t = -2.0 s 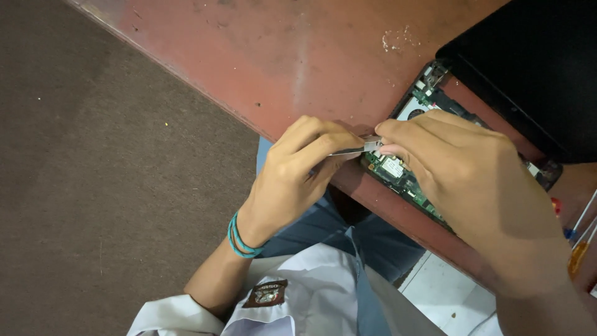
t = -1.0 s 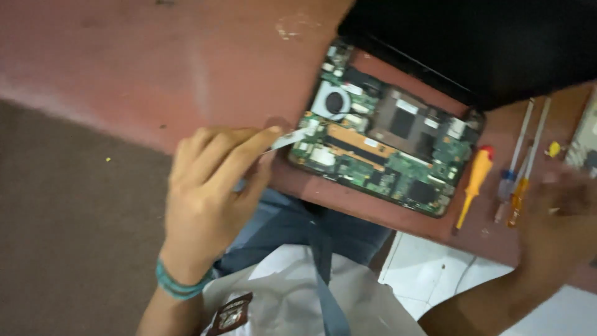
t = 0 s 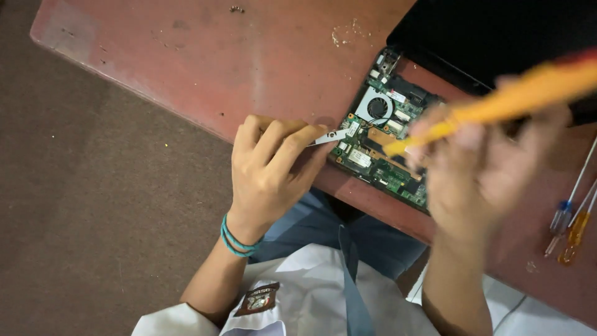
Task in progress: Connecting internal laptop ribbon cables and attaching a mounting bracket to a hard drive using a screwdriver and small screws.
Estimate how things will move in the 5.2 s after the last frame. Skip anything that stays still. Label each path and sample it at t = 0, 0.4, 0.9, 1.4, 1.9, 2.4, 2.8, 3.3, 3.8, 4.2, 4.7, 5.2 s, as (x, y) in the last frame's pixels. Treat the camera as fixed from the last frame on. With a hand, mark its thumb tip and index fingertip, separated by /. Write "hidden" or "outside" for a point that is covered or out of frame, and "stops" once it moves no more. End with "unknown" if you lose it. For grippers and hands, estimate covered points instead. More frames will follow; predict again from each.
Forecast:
hard drive with metal mounting bracket: (319, 141) (318, 139) (317, 140) (317, 140) (308, 141) (332, 136) (334, 136) (331, 134) (329, 135) (330, 135) (325, 134) (324, 136)
yellow screwdriver with red cap: (504, 103) (400, 47) (394, 47) (394, 51) (398, 55) (399, 57) (403, 57) (406, 60) (412, 73) (389, 93) (395, 113) (339, 103)
right hand: (465, 130)/(502, 94) (383, 84)/(412, 43) (377, 84)/(406, 40) (378, 86)/(408, 43) (379, 90)/(408, 48) (379, 90)/(411, 48) (383, 86)/(409, 50) (390, 84)/(412, 53) (391, 101)/(420, 58) (367, 118)/(410, 80) (336, 125)/(380, 111) (330, 136)/(325, 73)

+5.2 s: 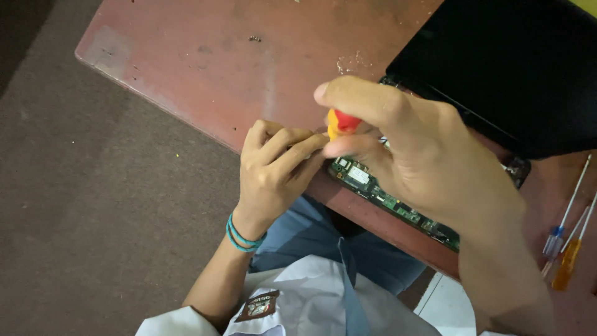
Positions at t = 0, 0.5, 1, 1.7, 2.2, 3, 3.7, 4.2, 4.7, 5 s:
hard drive with metal mounting bracket: (329, 151) (328, 152) (328, 153) (323, 156) (324, 154) (320, 154) (319, 154) (318, 155) (325, 152) (308, 153)
yellow screwdriver with red cap: (341, 123) (350, 120) (339, 132) (347, 136) (362, 139) (357, 130) (336, 134) (336, 118) (412, 64) (363, 83)
left hand: (328, 145)/(325, 140) (328, 148)/(325, 146) (333, 153)/(326, 145) (332, 152)/(319, 150) (332, 151)/(322, 151) (332, 150)/(321, 148) (332, 150)/(320, 145) (330, 150)/(322, 143) (330, 148)/(325, 147) (314, 143)/(332, 146)
right hand: (332, 149)/(331, 99) (325, 144)/(349, 113) (364, 144)/(348, 127) (369, 149)/(351, 127) (343, 163)/(371, 129) (332, 139)/(354, 112) (343, 151)/(332, 100) (324, 141)/(331, 113) (381, 95)/(416, 46) (391, 126)/(353, 79)

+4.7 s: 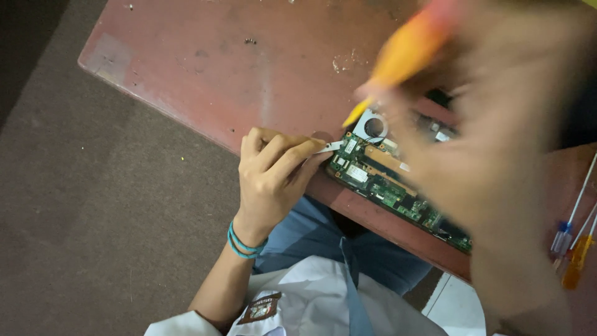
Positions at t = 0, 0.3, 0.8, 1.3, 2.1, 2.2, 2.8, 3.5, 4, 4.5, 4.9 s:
hard drive with metal mounting bracket: (321, 150) (305, 151) (301, 154) (300, 153) (301, 151) (301, 150) stops
yellow screwdriver with red cap: (401, 58) (355, 79) (332, 115) (333, 114) (332, 112) (330, 113) (352, 97) (378, 63) (376, 64) (374, 65) (372, 67)
left hand: (326, 146)/(321, 145) (310, 141)/(328, 144) (238, 106)/(249, 106) (241, 36)/(242, 37) (269, 117)/(250, 109) (286, 136)/(277, 118) (299, 142)/(300, 143) (298, 140)/(299, 145) (297, 140)/(297, 145) (297, 141)/(296, 143) (308, 145)/(285, 132)
right hand: (372, 91)/(404, 40) (385, 122)/(344, 76) (334, 153)/(335, 149) (335, 154)/(335, 149) (334, 151)/(328, 140) (334, 151)/(320, 131) (343, 134)/(334, 96) (369, 68)/(381, 40) (369, 65)/(377, 42) (369, 64)/(377, 45) (368, 62)/(380, 47)

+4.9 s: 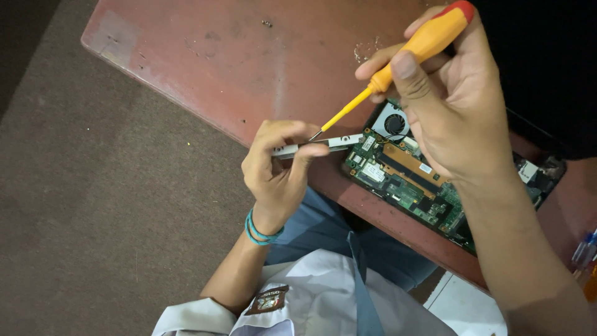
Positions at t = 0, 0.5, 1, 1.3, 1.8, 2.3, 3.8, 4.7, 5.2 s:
hard drive with metal mounting bracket: (317, 147) (308, 155) (289, 159) (290, 159) (283, 161) (300, 160) (293, 156) (319, 150) (320, 150)
yellow screwdriver with red cap: (403, 63) (376, 83) (313, 119) (309, 127) (297, 142) (249, 155) (213, 170) (222, 158) (243, 136)
small screw: (310, 140) (278, 154) (242, 164) (241, 163) (236, 167) hidden hidden hidden hidden
left hand: (323, 145)/(298, 130) (299, 163)/(270, 143) (283, 164)/(278, 159) (285, 165)/(279, 158) (281, 167)/(280, 158) (276, 168)/(277, 159) (291, 163)/(277, 158) stops
right hand: (400, 58)/(413, 40) (375, 84)/(384, 47) (293, 147)/(302, 74) (286, 157)/(299, 83) (254, 173)/(271, 152) (243, 182)/(225, 135) (236, 173)/(208, 156) (242, 177)/(223, 144) (250, 163)/(234, 128)

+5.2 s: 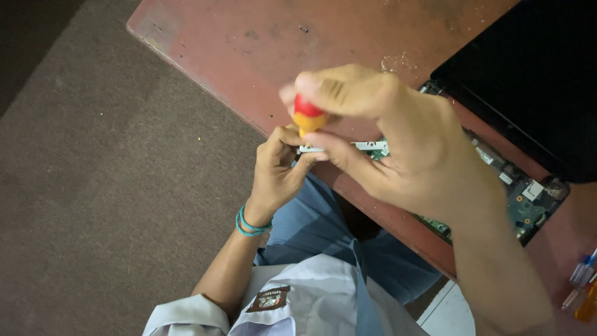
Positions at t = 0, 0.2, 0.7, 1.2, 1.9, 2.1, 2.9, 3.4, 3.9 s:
hard drive with metal mounting bracket: (347, 147) (316, 153) (309, 150) (340, 148) (337, 144) (329, 131) (343, 136) stops
yellow screwdriver with red cap: (308, 112) (294, 140) (298, 129) (297, 130) (442, 105) (385, 137) (387, 163) (397, 158) (387, 158)
left hand: (321, 153)/(303, 150) (311, 147)/(305, 146) (315, 154)/(307, 149) (313, 148)/(310, 136) (304, 148)/(315, 149) (314, 117)/(305, 121) (301, 79)/(294, 96) (302, 29)/(302, 39) (283, 19)/(287, 21)
right hand: (306, 139)/(305, 101) (290, 161)/(291, 119) (303, 140)/(269, 103) (292, 156)/(292, 105) (426, 122)/(425, 108) (366, 155)/(375, 130) (401, 131)/(369, 133) (390, 125)/(374, 130) (380, 131)/(365, 121)

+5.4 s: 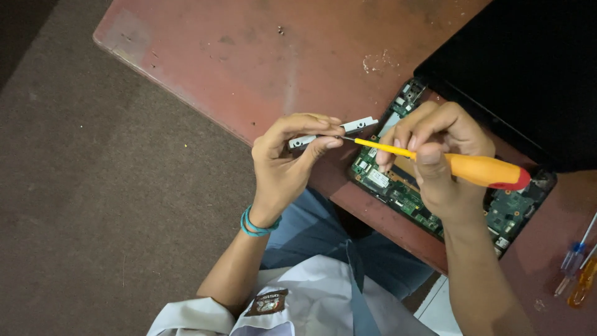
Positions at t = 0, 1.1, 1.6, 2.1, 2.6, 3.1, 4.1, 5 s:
hard drive with metal mounting bracket: (332, 133) (336, 145) (339, 140) (337, 141) (338, 142) (350, 140) (341, 135) (337, 134)
yellow screwdriver with red cap: (452, 163) (503, 133) (471, 116) (461, 115) (423, 132) (408, 95) (428, 116) (422, 114)
small screw: (340, 137) (387, 93) (363, 130) (359, 131) hidden hidden hidden hidden
left hand: (338, 139)/(327, 128) (360, 149)/(352, 133) (366, 140)/(360, 128) (364, 141)/(357, 129) (361, 140)/(358, 130) (363, 139)/(364, 126) (366, 137)/(360, 125) (364, 140)/(330, 104)
right hand: (420, 153)/(413, 148) (434, 130)/(450, 110) (398, 125)/(430, 107) (390, 122)/(422, 109) (352, 142)/(386, 124) (389, 142)/(429, 45) (427, 110)/(478, 93) (442, 127)/(446, 81)

